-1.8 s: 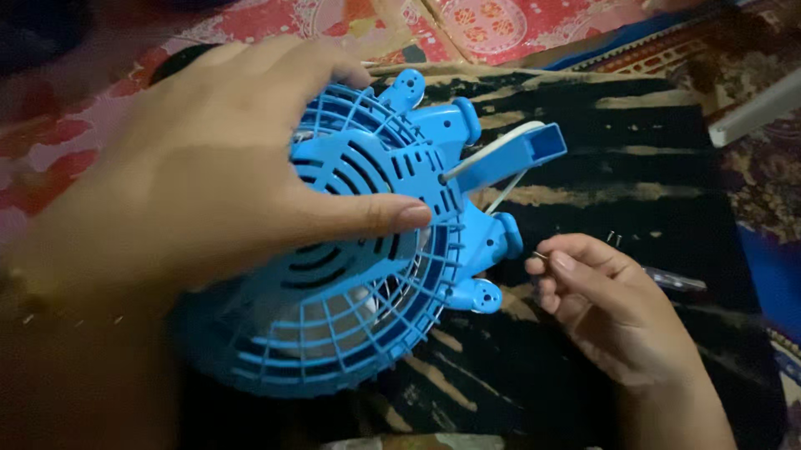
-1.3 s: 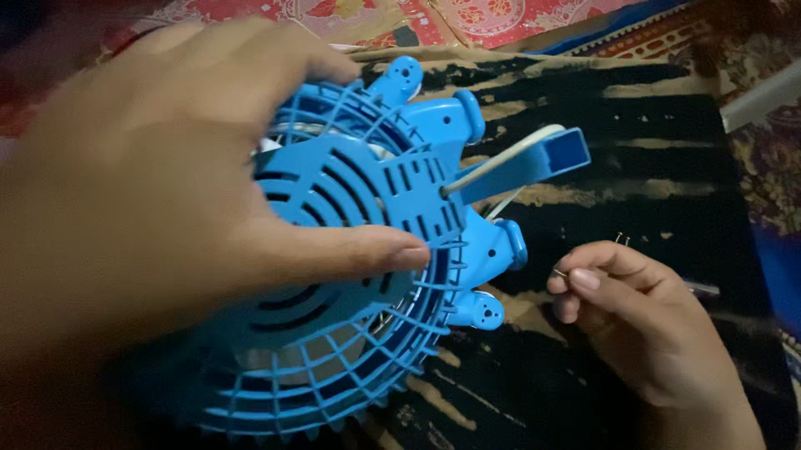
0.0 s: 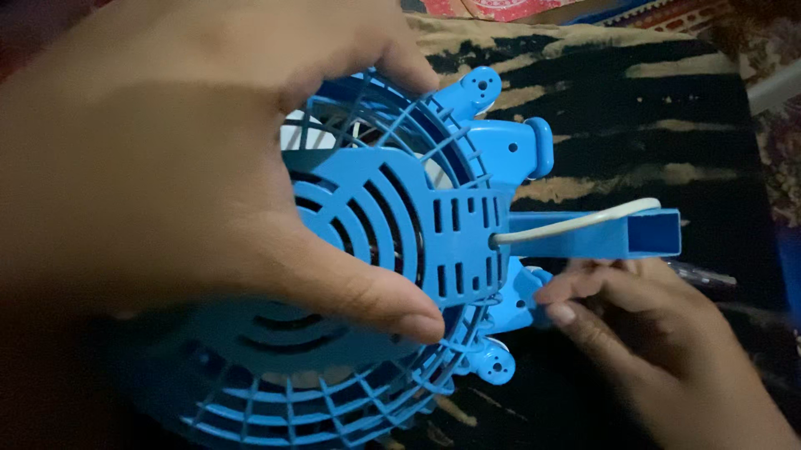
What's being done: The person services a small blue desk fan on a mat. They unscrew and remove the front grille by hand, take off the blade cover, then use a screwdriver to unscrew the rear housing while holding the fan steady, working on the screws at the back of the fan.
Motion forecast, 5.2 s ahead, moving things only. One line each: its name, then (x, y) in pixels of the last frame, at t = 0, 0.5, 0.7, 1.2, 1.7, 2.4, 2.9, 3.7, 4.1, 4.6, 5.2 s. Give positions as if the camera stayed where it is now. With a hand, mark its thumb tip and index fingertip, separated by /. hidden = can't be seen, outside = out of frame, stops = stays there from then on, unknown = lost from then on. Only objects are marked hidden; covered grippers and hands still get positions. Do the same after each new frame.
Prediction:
blue desk fan: (332, 262) (332, 249) (335, 245) (314, 270) (311, 274) (295, 265) (295, 270) (294, 278) (290, 253) (271, 279) (270, 315)
clear screwdriver with red cap: (701, 276) (701, 276) (701, 276) (713, 273) (719, 271) (535, 387) outside outside outside outside outside
left hand: (379, 318)/(395, 79) (390, 282)/(382, 66) (438, 281)/(413, 44) (414, 284)/(386, 58) (496, 307)/(462, 106) (477, 294)/(435, 109) unknown
right hand: (570, 328)/(558, 314) (500, 355)/(488, 340) (478, 329)/(482, 316) (574, 295)/(573, 274) (727, 287)/(721, 265) (566, 315)/(568, 275) (526, 352)/(547, 299) (488, 378)/(527, 340) (520, 349)/(546, 295) (476, 347)/(483, 290) (463, 331)/(483, 281)

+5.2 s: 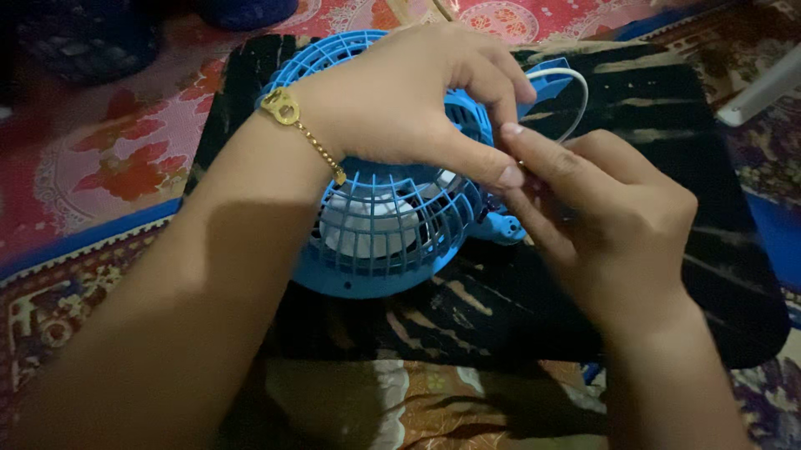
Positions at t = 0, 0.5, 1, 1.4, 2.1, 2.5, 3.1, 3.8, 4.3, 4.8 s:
blue desk fan: (382, 169) (366, 167) stops
clear screwdriver with red cap: (526, 183) (500, 195) (500, 200) (505, 188) (515, 164) (522, 148) hidden hidden (518, 182) (521, 169)
left hand: (497, 180)/(493, 145) (503, 119)/(504, 117) (491, 139)/(502, 124) (496, 198)/(489, 150) (506, 219)/(502, 163) (512, 196)/(502, 143) (503, 213)/(488, 150) (490, 220)/(487, 158) (494, 232)/(481, 177) (490, 211)/(492, 149)
right hand: (501, 178)/(510, 124) (514, 194)/(544, 167) (512, 197)/(557, 180) (495, 161)/(571, 193) (516, 190)/(527, 163) (519, 173)/(523, 139) (516, 185)/(516, 147) (492, 212)/(492, 159) (512, 200)/(529, 167) (519, 190)/(514, 155)

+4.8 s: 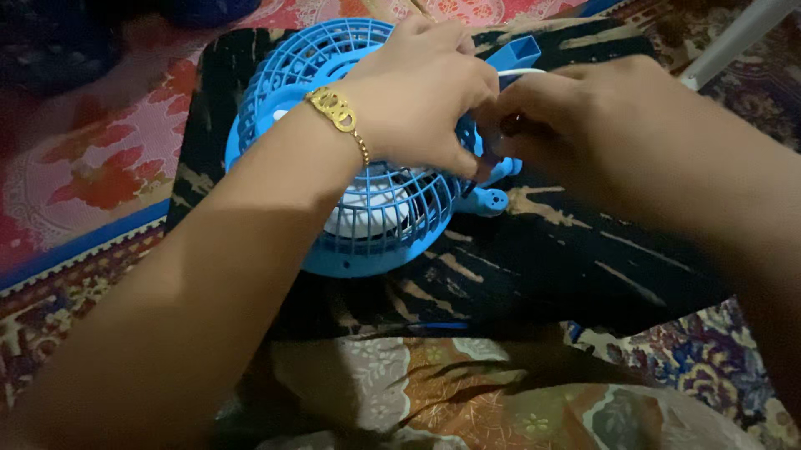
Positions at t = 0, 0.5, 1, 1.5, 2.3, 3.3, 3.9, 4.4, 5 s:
clear screwdriver with red cap: (503, 135) (500, 139) (497, 144) (495, 148) hidden hidden hidden hidden (507, 163)
left hand: (477, 179)/(474, 122) (469, 165)/(476, 131) (479, 190)/(474, 138) (482, 182)/(475, 138) (481, 176)/(467, 130) (484, 181)/(466, 120) (479, 175)/(460, 118) (466, 168)/(465, 125) (480, 186)/(478, 148)
right hand: (503, 154)/(497, 123) (493, 168)/(524, 132) (502, 191)/(514, 141) (508, 177)/(492, 135) (510, 160)/(512, 124) (517, 156)/(532, 140) (512, 149)/(518, 114) (488, 159)/(494, 106) (509, 146)/(564, 162)

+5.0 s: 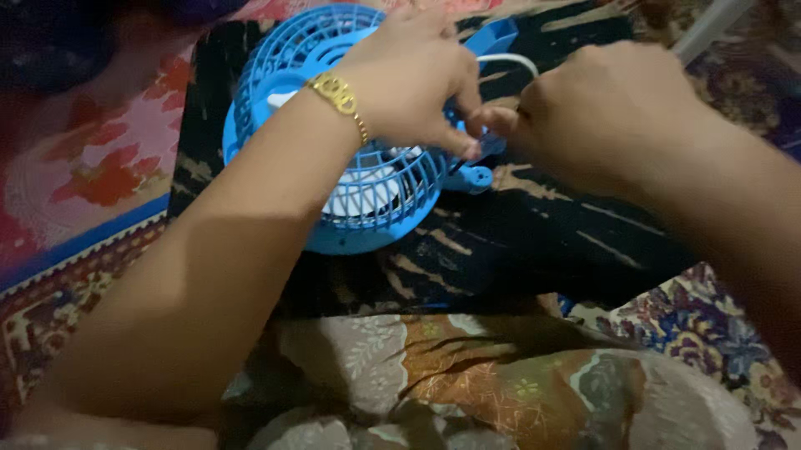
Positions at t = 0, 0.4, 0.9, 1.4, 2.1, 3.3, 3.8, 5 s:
blue desk fan: (348, 129) (349, 128) (352, 123) (352, 112) (348, 110) (345, 108) (334, 104) (329, 87)
clear screwdriver with red cap: (493, 140) (529, 69) (537, 139) (509, 140) stops
left hand: (470, 163)/(467, 128) (463, 143)/(464, 118) (461, 141)/(469, 122) (443, 136)/(460, 117) (447, 154)/(465, 21) (447, 156)/(478, 52) (453, 166)/(452, 147) (447, 161)/(449, 148)
right hand: (495, 124)/(546, 138) (554, 66)/(557, 77) (554, 138)/(566, 144) (550, 151)/(558, 145) (486, 211)/(489, 182) (468, 217)/(473, 181) (457, 188)/(464, 159) (450, 176)/(466, 160)

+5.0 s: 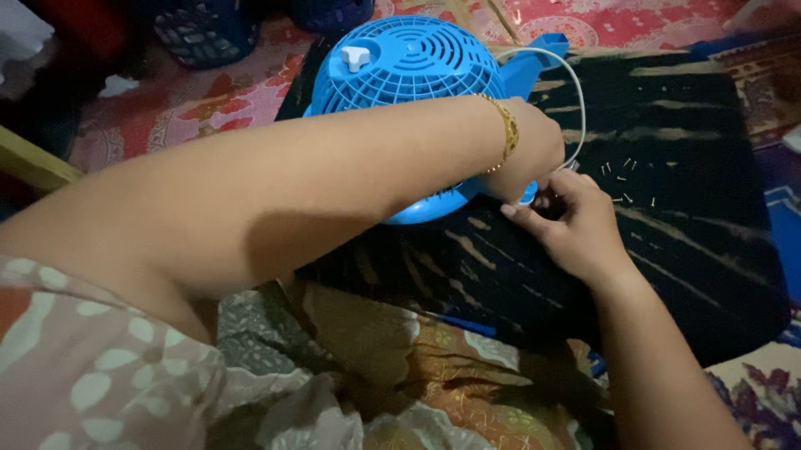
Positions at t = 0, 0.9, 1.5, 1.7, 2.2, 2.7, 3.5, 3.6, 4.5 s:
blue desk fan: (413, 106) (414, 112) (406, 98) (398, 102) (409, 122) (408, 131) (398, 144) stops
left hand: (509, 198)/(515, 186) (511, 178)/(522, 150) (532, 138)/(521, 116) (533, 135)/(524, 116) (535, 129)/(538, 94) (473, 102)/(470, 33) (451, 139)/(414, 26) (458, 151)/(420, 32) (493, 123)/(448, 22)
right hand: (508, 214)/(530, 202) (504, 185)/(510, 175) (505, 150)/(520, 150) (503, 153)/(517, 150) (507, 171)/(511, 163) (559, 161)/(549, 161) (665, 185)/(665, 163) (653, 182)/(650, 161) (651, 163)/(648, 162)

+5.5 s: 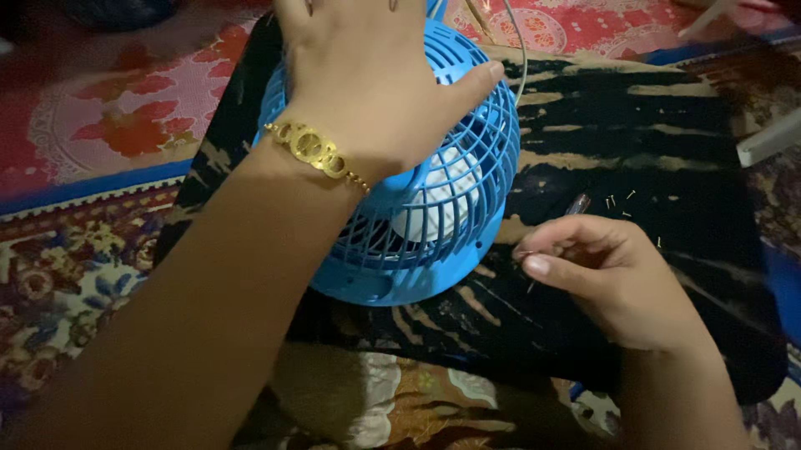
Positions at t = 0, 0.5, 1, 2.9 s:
clear screwdriver with red cap: (573, 212) (573, 212) (573, 212) (532, 241)
small silver screw: (517, 259) (504, 245) hidden hidden
right hand: (533, 262)/(525, 248) (518, 258)/(512, 253) (488, 261)/(484, 265) (536, 251)/(567, 198)

